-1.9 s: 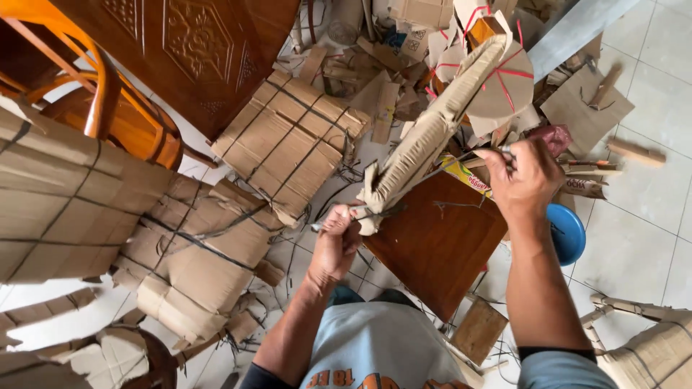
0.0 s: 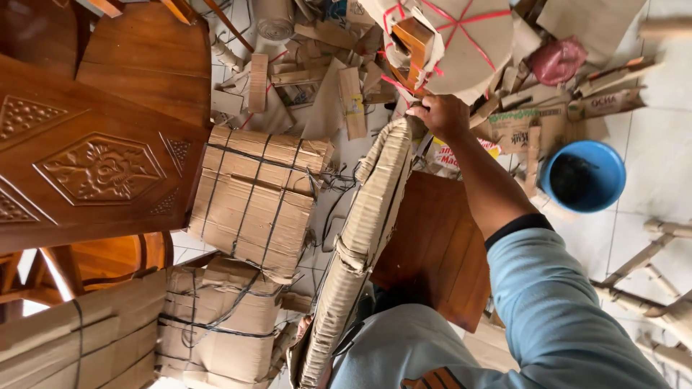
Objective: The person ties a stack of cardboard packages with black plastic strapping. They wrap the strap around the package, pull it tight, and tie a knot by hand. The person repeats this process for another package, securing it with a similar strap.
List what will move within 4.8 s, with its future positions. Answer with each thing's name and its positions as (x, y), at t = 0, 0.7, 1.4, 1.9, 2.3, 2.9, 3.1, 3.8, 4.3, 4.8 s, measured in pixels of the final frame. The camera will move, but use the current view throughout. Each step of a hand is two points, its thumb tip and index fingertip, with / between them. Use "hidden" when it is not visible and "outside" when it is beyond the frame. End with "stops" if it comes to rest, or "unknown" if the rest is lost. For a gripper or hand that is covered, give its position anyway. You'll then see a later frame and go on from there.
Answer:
black plastic strap: (412, 117) (416, 167) (407, 215) (402, 229) (405, 234) (404, 225) (405, 233) (400, 253) (406, 269) (405, 253)
right hand: (412, 109)/(431, 115) (431, 170)/(436, 178) (414, 240)/(406, 248) (404, 287)/(397, 277) (405, 281)/(403, 271) (407, 283)/(404, 273) (411, 281)/(406, 271) (401, 283)/(397, 278) (408, 298)/(404, 290) (407, 263)/(405, 248)

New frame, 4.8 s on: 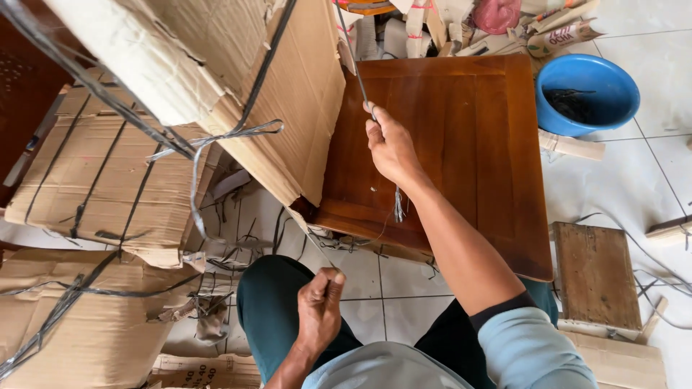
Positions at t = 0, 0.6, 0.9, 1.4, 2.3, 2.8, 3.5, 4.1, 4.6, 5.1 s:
black plastic strap: (357, 70) (340, 140) (320, 117) (295, 128) (315, 91) (314, 98) (270, 146) (278, 156) (266, 128) (274, 145)
left hand: (340, 276)/(339, 288) (342, 219)/(348, 227) (317, 182)/(329, 197) (292, 185)/(302, 199) (289, 168)/(294, 173) (286, 160)/(292, 165) (302, 156)/(312, 160) (262, 142)/(279, 153) (259, 144)/(276, 148) (256, 145)/(271, 146)
right hand: (374, 126)/(364, 107) (348, 189)/(335, 183) (335, 235)/(338, 247) (322, 124)/(290, 98) (358, 28)/(341, 13) (354, 51)/(342, 35) (285, 149)/(290, 158) (292, 170)/(302, 187) (294, 127)/(271, 109) (290, 144)/(292, 145)

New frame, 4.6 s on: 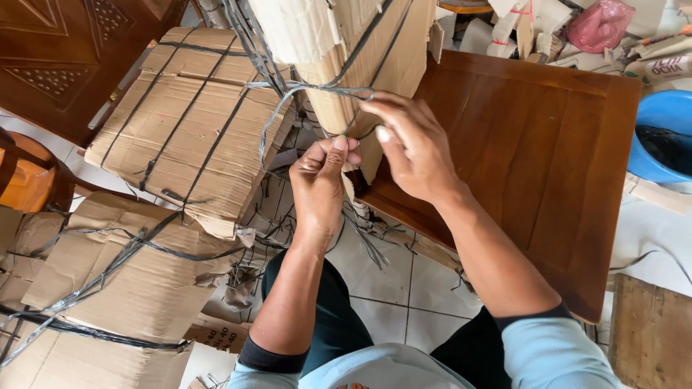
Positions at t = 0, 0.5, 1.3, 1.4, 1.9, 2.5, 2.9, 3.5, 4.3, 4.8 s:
black plastic strap: (353, 121) (357, 141) (358, 137) (368, 135) (365, 147) (347, 126) (337, 128) (346, 127) (340, 130) (334, 134)
left hand: (341, 136)/(356, 143) (341, 138)/(354, 142) (356, 142)/(358, 133) (360, 141)/(361, 133) (355, 141)/(356, 136) (314, 114)/(325, 133) (280, 102)/(296, 126) (300, 109)/(313, 123) (330, 138)/(332, 143) (333, 153)/(339, 151)
right hand: (383, 126)/(365, 104) (372, 142)/(374, 144) (401, 127)/(393, 129) (382, 139)/(380, 109) (378, 143)/(377, 150) (379, 138)/(371, 161) (399, 104)/(391, 133) (395, 113)/(387, 137) (358, 158)/(347, 157) (351, 170)/(332, 140)

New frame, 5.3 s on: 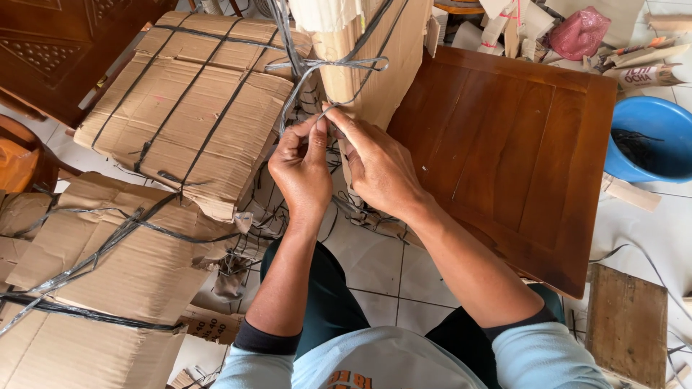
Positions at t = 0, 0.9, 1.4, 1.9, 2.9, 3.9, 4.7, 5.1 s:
black plastic strap: (330, 108) (337, 110) (338, 103) (332, 101) (285, 109) (251, 149) stops
black plastic strap: hidden hidden hidden hidden (601, 290) (565, 275) (556, 279) (595, 255)
left hand: (319, 122)/(323, 116) (321, 134)/(307, 114) (308, 123)/(299, 107) (286, 96)/(297, 110) (407, 196)/(397, 178) (522, 226)/(521, 213) stops
right hand: (349, 141)/(325, 98) (338, 118)/(343, 132) (361, 101)/(364, 106) (363, 103)/(366, 110) (432, 180)/(435, 167) (538, 308)/(554, 305) (545, 310)/(541, 320) (567, 282)/(560, 293)

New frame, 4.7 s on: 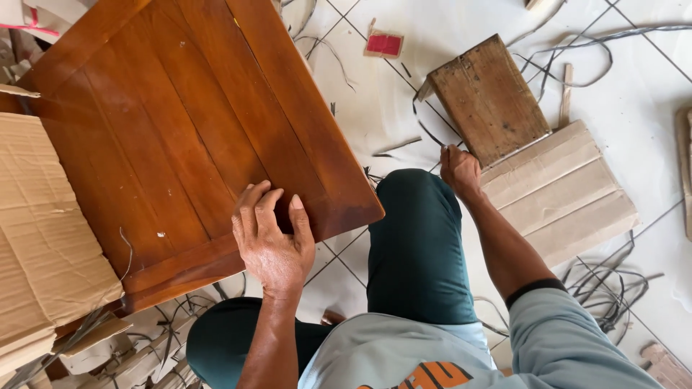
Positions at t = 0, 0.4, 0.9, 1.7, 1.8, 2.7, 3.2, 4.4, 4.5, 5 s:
black plastic strap: (422, 121) (395, 120) (295, 278) hidden hidden hidden hidden hidden hidden hidden
left hand: (294, 199)/(284, 192) (296, 199)/(281, 189) (317, 262)/(315, 232) outside unknown
right hand: (440, 150)/(445, 159) (405, 156)/(411, 169) (317, 267)/(326, 272) unknown

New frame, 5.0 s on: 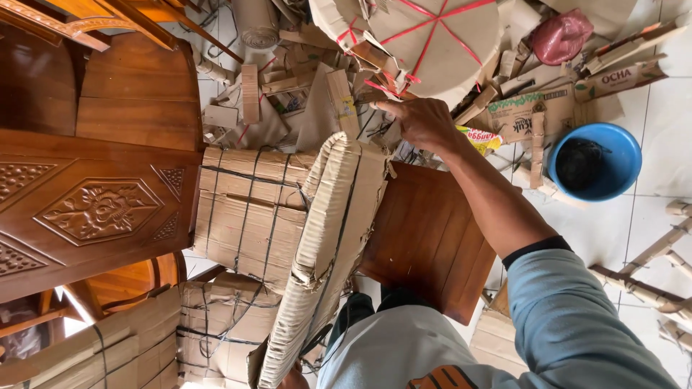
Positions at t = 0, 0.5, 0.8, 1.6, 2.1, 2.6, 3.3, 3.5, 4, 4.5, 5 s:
black plastic strap: (368, 122) (392, 178) (379, 228) (315, 332) (308, 328) (321, 345) (322, 334) (325, 343) (330, 326) (322, 345) (313, 357)
right hand: (398, 118)/(377, 105) (406, 192)/(399, 182) (386, 243)/(375, 227) (356, 329)/(345, 317) (350, 337)/(341, 325) (323, 362)/(319, 357) (321, 343)/(323, 338) (332, 345)/(330, 349) (344, 345)/(340, 341) (342, 359)/(325, 351) (327, 362)/(312, 357)

